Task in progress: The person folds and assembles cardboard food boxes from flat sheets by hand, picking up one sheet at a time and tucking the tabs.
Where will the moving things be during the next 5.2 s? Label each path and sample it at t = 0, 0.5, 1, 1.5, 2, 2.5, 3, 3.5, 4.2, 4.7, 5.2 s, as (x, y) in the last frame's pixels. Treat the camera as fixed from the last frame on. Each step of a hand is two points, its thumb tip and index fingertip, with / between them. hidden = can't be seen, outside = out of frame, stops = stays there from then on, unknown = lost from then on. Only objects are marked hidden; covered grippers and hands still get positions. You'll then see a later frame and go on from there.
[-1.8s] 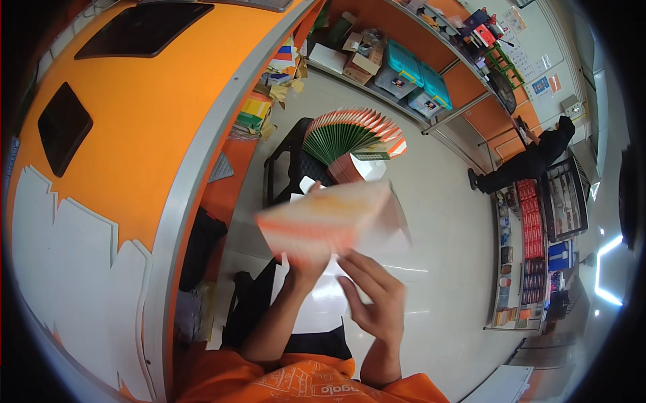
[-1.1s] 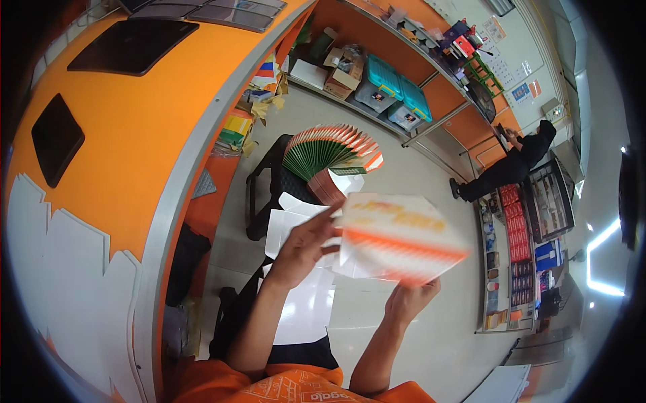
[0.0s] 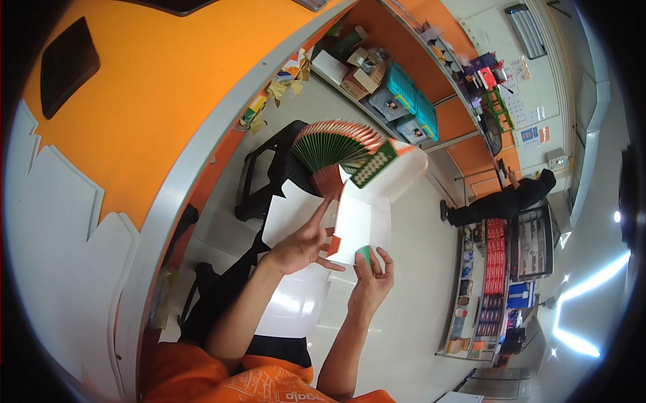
orange, green and white folded food box: (368, 207) (349, 206) (350, 206) (370, 226) (365, 233) (346, 225) (326, 208) (328, 212) (336, 210) (340, 214) (341, 213)
left hand: (322, 228)/(334, 205) (331, 208)/(318, 195) (336, 219)/(317, 203) (349, 237)/(338, 219) (350, 272)/(340, 219) (336, 251)/(323, 211) (322, 262)/(326, 247) (330, 256)/(327, 254) (337, 262)/(332, 252) (342, 257)/(339, 253) (343, 255)/(343, 249)
right hand: (361, 256)/(377, 249) (340, 266)/(376, 244) (344, 257)/(397, 240) (342, 249)/(397, 236) (364, 247)/(364, 237) (350, 252)/(354, 242) (340, 245)/(340, 241) (349, 249)/(341, 245) (352, 247)/(341, 253) (358, 250)/(350, 256) (363, 250)/(352, 255)

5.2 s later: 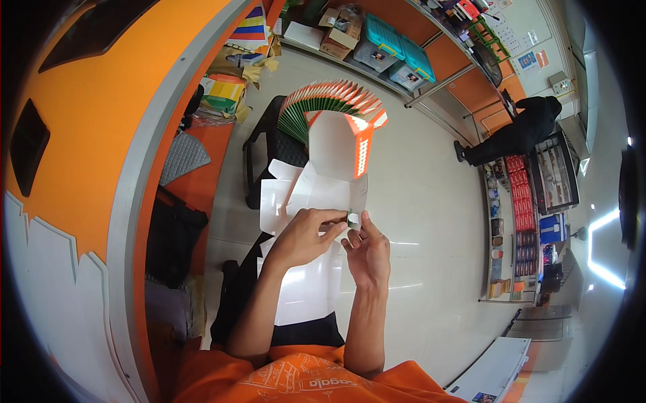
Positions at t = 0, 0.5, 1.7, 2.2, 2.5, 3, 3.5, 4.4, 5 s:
orange, green and white folded food box: (334, 178) (327, 181) (321, 184) (302, 193) (376, 171) (382, 173) (338, 181) (330, 170) (332, 185)
printed cardboard box sheet with white inside: (301, 267) (301, 267) (301, 267) (301, 267) (301, 267) (294, 244) (293, 258) stops
left hand: (346, 224)/(347, 217) (347, 232)/(343, 228) (359, 227)/(364, 213) (375, 238)/(366, 208) (325, 227)/(313, 195) (271, 223)/(246, 178) (308, 199)/(303, 195) (296, 203)/(293, 197) (290, 205)/(288, 193)
right hand: (368, 213)/(358, 221) (363, 218)/(356, 232) (358, 230)/(360, 218) (366, 218)/(370, 211) (401, 214)/(397, 219) (395, 222)/(392, 227) (373, 220)/(374, 223) (304, 217)/(307, 211) (303, 212)/(302, 208)

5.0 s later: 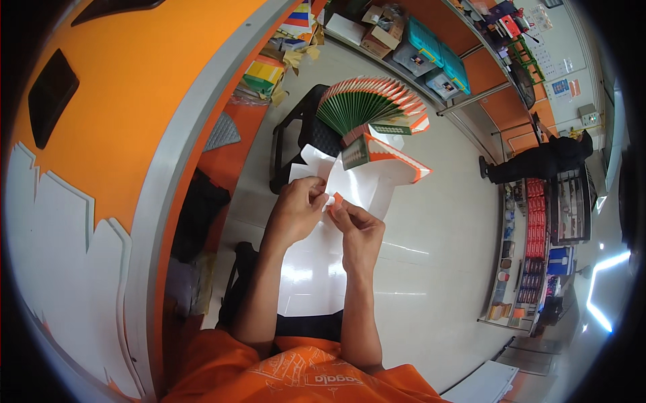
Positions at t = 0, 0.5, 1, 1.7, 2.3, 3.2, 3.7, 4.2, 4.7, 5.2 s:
orange, green and white folded food box: (368, 181) (374, 181) (383, 181) (391, 190) (387, 199) (384, 174) (393, 173) (393, 184) (366, 218) (353, 212)
left hand: (324, 196)/(323, 183) (331, 197)/(329, 177) (340, 195)/(338, 175) (345, 202)/(351, 182) (352, 201)/(359, 188) (352, 192)/(352, 174) (369, 198)/(369, 188) (360, 209)/(352, 169) (342, 182)/(345, 195) (329, 172)/(332, 173)
right hand: (337, 205)/(335, 200) (344, 204)/(342, 203) (349, 201)/(348, 199) (351, 207)/(347, 205) (356, 205)/(357, 195) (364, 192)/(363, 188) (405, 210)/(427, 188) (415, 217)/(426, 200) (385, 240)/(412, 211) (376, 239)/(395, 218)

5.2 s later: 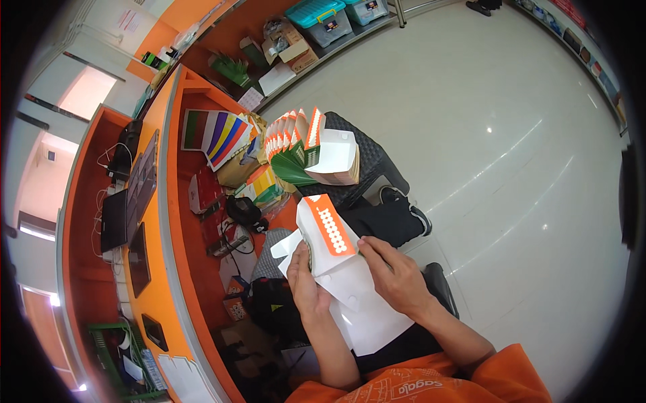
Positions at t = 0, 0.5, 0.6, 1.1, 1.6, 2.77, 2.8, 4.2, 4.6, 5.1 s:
orange, green and white folded food box: (338, 257) (409, 182) (390, 172) (314, 140) (328, 146) (318, 143) (330, 146) stops
printed cardboard box sheet with white inside: (365, 314) (365, 314) (365, 314) (365, 314) (365, 314) (365, 314) (365, 314) (339, 282) (358, 282) (351, 291)
left hand: (301, 246)/(311, 238) (314, 149)/(254, 130) (315, 142)/(270, 119) (287, 146)/(266, 131) (301, 138)/(270, 131) (295, 143)/(270, 132) (295, 144)/(268, 132) (299, 267)/(267, 263) (328, 265)/(305, 249) (313, 275)/(292, 257)
right hand: (377, 259)/(362, 238) (407, 177)/(406, 164) (396, 157)/(395, 143) (326, 123)/(321, 116) (326, 132)/(326, 128) (323, 154)/(328, 126) (321, 151)/(326, 123) (369, 250)/(373, 224) (385, 255)/(389, 226) (383, 257)/(376, 231)

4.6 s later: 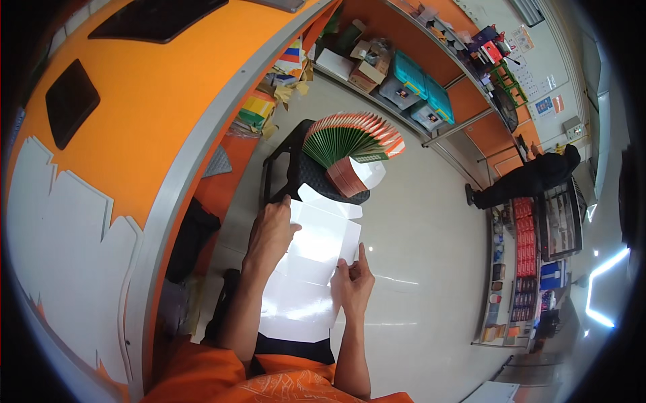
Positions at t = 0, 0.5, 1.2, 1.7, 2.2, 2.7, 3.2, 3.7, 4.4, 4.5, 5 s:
printed cardboard box sheet with white inside: (308, 264) (316, 267) (309, 275) (311, 270) (330, 275) (341, 266) (332, 258) (300, 259) (304, 254) (308, 253) (286, 269)
left hand: (298, 231)/(286, 200) (282, 227)/(281, 197) (306, 220)/(307, 208) (316, 222)/(316, 215) (330, 228)/(331, 217) (327, 253)/(333, 224) (314, 241)/(317, 209) (283, 251)/(287, 227) (275, 270)/(284, 260) (283, 278)/(298, 265) (284, 270)/(285, 257)
right hand: (342, 261)/(357, 246) (344, 262)/(360, 243) (346, 253)/(347, 247) (348, 264)/(360, 243) (375, 268)/(373, 252) (397, 258)/(393, 251) (403, 265)/(379, 249) (358, 281)/(355, 262) (347, 272)/(355, 280) (349, 273)/(358, 280) (326, 294)/(338, 294)

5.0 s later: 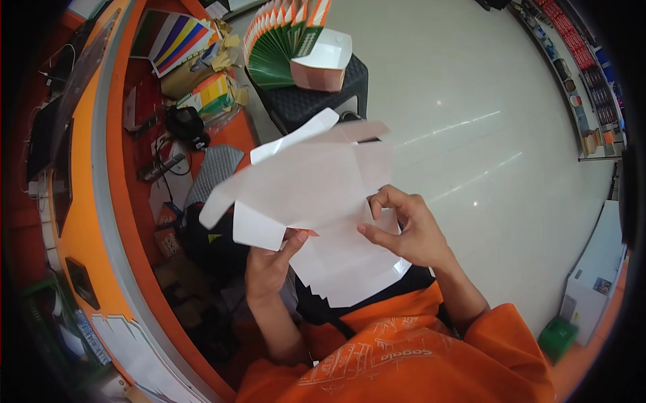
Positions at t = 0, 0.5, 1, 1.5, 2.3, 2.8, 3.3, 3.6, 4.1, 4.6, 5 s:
printed cardboard box sheet with white inside: (323, 217) (335, 259) (336, 218) (283, 238) (264, 220) (258, 220) (273, 215) (275, 205) (273, 228) (294, 191) (340, 177)
left hand: (305, 232)/(300, 217) (313, 255)/(315, 235) (295, 281)/(290, 266) (336, 241)/(327, 225) (331, 233)/(317, 217) (300, 237)/(283, 215) (289, 221)/(254, 204) (290, 240)/(265, 215) (312, 261)/(308, 223) (260, 232)/(243, 205) (267, 227)/(255, 209)
right hand: (363, 230)/(379, 222) (368, 254)/(356, 229) (374, 217)/(368, 188) (355, 231)/(337, 198) (350, 227)/(342, 216) (338, 241)/(331, 226) (345, 238)/(341, 226) (331, 260)/(326, 246) (314, 271)/(328, 228) (367, 187)/(372, 167) (314, 237)/(328, 201)

